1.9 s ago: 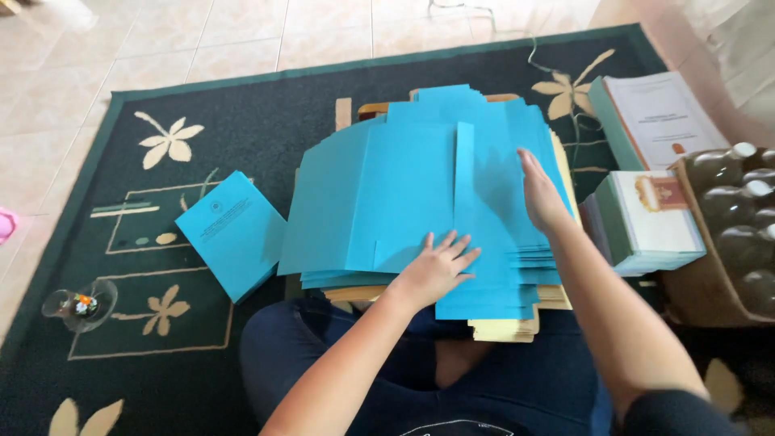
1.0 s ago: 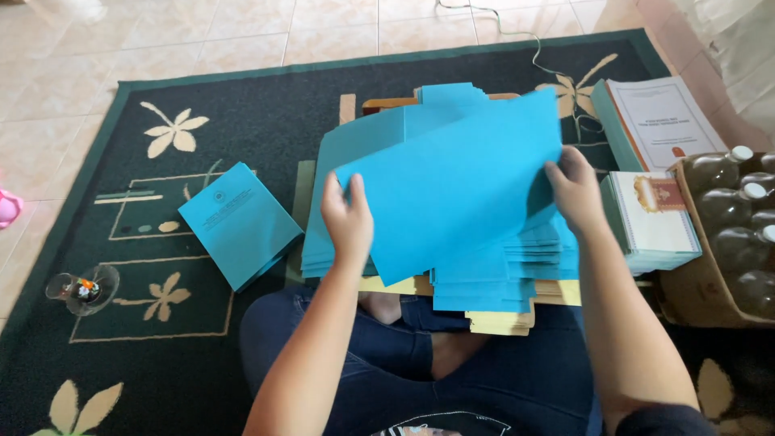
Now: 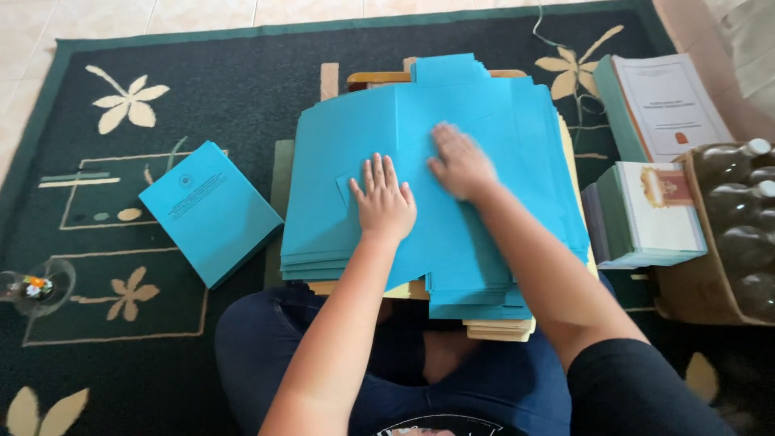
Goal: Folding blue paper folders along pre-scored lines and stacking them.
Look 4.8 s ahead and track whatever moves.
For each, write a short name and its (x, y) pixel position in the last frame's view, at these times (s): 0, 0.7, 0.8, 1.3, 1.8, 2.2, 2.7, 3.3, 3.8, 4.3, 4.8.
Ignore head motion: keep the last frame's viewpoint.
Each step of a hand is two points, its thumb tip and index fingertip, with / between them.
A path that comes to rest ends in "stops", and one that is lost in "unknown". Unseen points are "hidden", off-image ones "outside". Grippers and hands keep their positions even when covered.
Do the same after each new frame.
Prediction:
blue paper folder: (434, 194) (446, 205) (443, 208) (430, 216) (342, 216) (185, 158) (197, 191) (213, 191) (209, 192) stops
left hand: (403, 189)/(386, 160) (427, 227)/(410, 188) (442, 263)/(423, 211) (390, 275)/(388, 268) (208, 315)/(216, 299) (159, 272)/(163, 261) (210, 267)/(175, 262) (239, 260)/(209, 250) (242, 257)/(217, 248) stops
right hand: (430, 164)/(435, 130) (504, 207)/(522, 175) (505, 209)/(523, 178) (534, 221)/(554, 192) (415, 233)/(457, 196) (269, 190)/(270, 178) (259, 177)/(260, 161) (267, 184)/(271, 163) (270, 224)/(254, 175) (284, 215)/(259, 182) (287, 214)/(270, 184)

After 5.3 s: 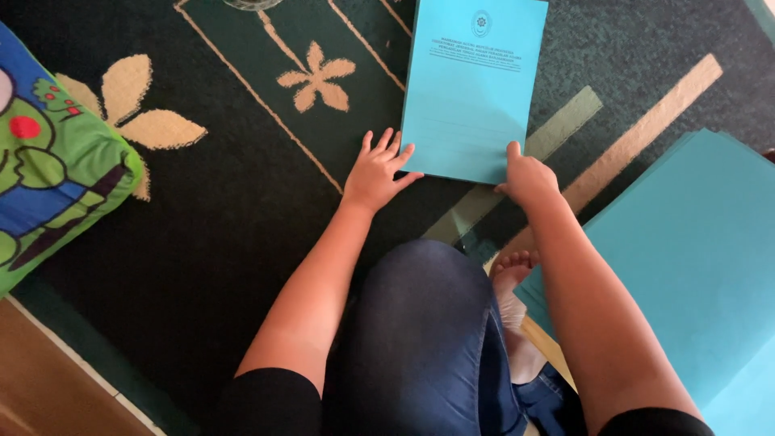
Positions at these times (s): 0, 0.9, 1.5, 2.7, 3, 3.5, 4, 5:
blue paper folder: (702, 266) (662, 275) (660, 277) (632, 263) (632, 266) (631, 265) (634, 269) (627, 263)
left hand: (421, 171)/(415, 144) (443, 242)/(464, 237) (649, 423)/(679, 403) (668, 359)/(694, 365) (650, 368)/(661, 366) (631, 353)/(645, 353) (633, 404)/(650, 359) (623, 370)/(648, 362)
right hand: (502, 189)/(516, 151) outside/(694, 414) outside/(685, 412) (653, 392)/(689, 402) (662, 407)/(659, 412) (633, 418)/(660, 406) (640, 420)/(652, 402) outside

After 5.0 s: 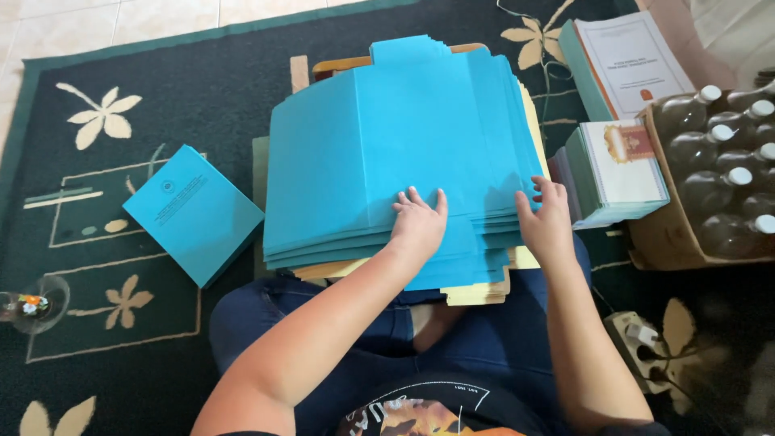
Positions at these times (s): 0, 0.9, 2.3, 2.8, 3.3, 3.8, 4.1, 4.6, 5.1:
blue paper folder: (394, 151) (375, 153) (360, 155) (360, 151) (359, 161) (352, 161) (364, 167) (448, 187) (397, 175)
left hand: (428, 217)/(439, 192) (432, 200)/(425, 174) (430, 204)/(424, 173) (430, 201)/(425, 170) (426, 209)/(424, 181) (445, 237)/(439, 187) (439, 209)/(452, 193) (353, 214)/(350, 223) (318, 160)/(308, 166)
right hand: (519, 195)/(532, 181) (450, 219)/(473, 175) (429, 113)/(437, 86) (435, 111)/(440, 83) (447, 181)/(448, 154) (463, 183)/(465, 169) (479, 180)/(476, 170) (545, 169)/(544, 147) (475, 148)/(482, 128)

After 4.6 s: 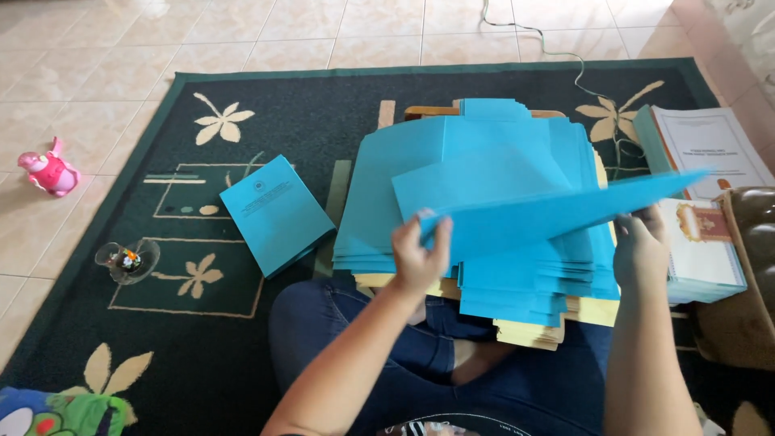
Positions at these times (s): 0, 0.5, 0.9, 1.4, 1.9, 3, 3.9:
blue paper folder: (533, 216) (467, 204) (475, 212) (471, 212) (473, 210) (474, 221) (263, 181)
left hand: (450, 219)/(447, 226) (400, 177)/(386, 181) (452, 204)/(434, 177) (447, 203)/(423, 178) (446, 198)/(413, 177) (438, 272)/(439, 271) (231, 267)/(229, 256)
right hand: (625, 219)/(626, 198) (545, 193)/(555, 175) (527, 194)/(533, 174) (468, 181)/(479, 154) (515, 177)/(535, 153) (539, 243)/(560, 212) (344, 214)/(342, 202)

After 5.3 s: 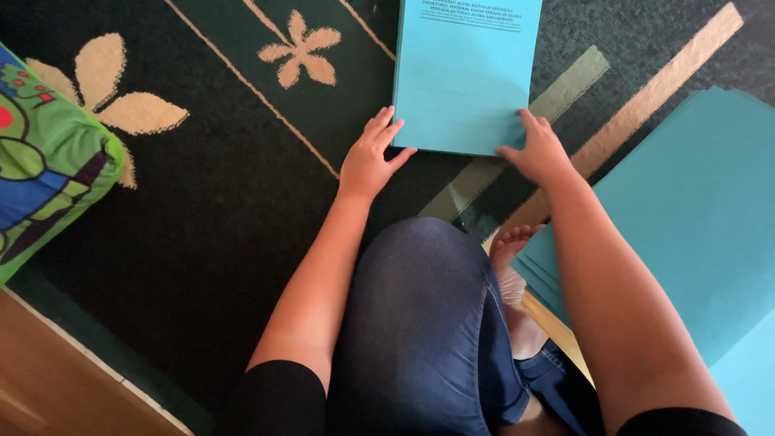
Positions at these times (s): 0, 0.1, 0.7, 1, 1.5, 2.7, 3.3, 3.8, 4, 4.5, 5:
blue paper folder: (464, 67) (464, 68) (464, 71) (465, 72) (462, 70) (501, 82) stops
blue paper folder: (696, 230) (696, 230) (696, 230) (696, 230) (696, 230) (680, 250) (658, 244) (650, 238) (646, 239) (633, 231) (639, 236)
left hand: (414, 149)/(401, 120) (415, 149)/(401, 119) (416, 153)/(403, 122) (414, 152)/(398, 117) (412, 152)/(383, 107) (690, 390)/(729, 359) (687, 350)/(742, 337) (670, 333)/(689, 331) (667, 338)/(683, 331) (621, 345)/(646, 307) (636, 331)/(657, 329)
right hand: (502, 148)/(523, 110) (495, 157)/(515, 111) (500, 163)/(511, 115) (498, 163)/(510, 117) (497, 163)/(513, 116) (659, 419)/(713, 384) (694, 378)/(751, 374) (663, 339)/(686, 316) (677, 362)/(703, 346) (668, 354)/(686, 337) outside/(748, 423)

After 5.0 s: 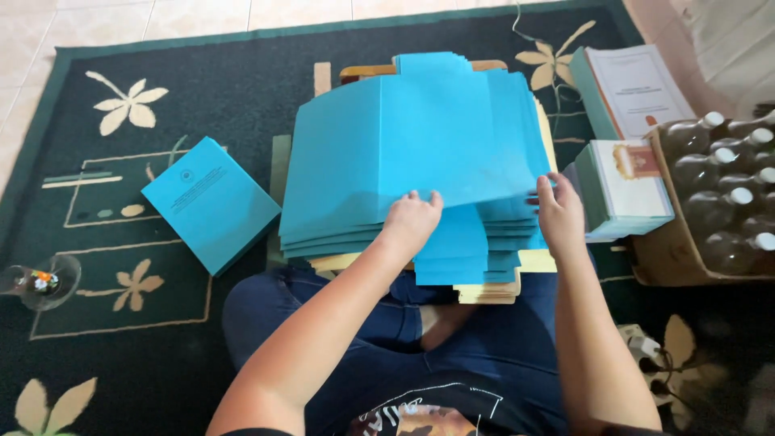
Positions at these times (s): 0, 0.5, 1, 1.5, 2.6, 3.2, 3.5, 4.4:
blue paper folder: (406, 148) (387, 149) (378, 151) (372, 156) (411, 128) (409, 168) stops
left hand: (421, 209)/(433, 192) (414, 222)/(440, 208) (418, 229)/(444, 211) (410, 230)/(439, 217) (314, 122)/(306, 115) (388, 161)/(376, 134) (380, 158)/(359, 133) (367, 158)/(344, 142)
right hand: (541, 177)/(546, 173) (458, 208)/(466, 181) (457, 172)/(468, 145) (446, 125)/(461, 102) (509, 124)/(511, 113) (424, 164)/(421, 131) (419, 124)/(428, 93) (403, 179)/(413, 141)

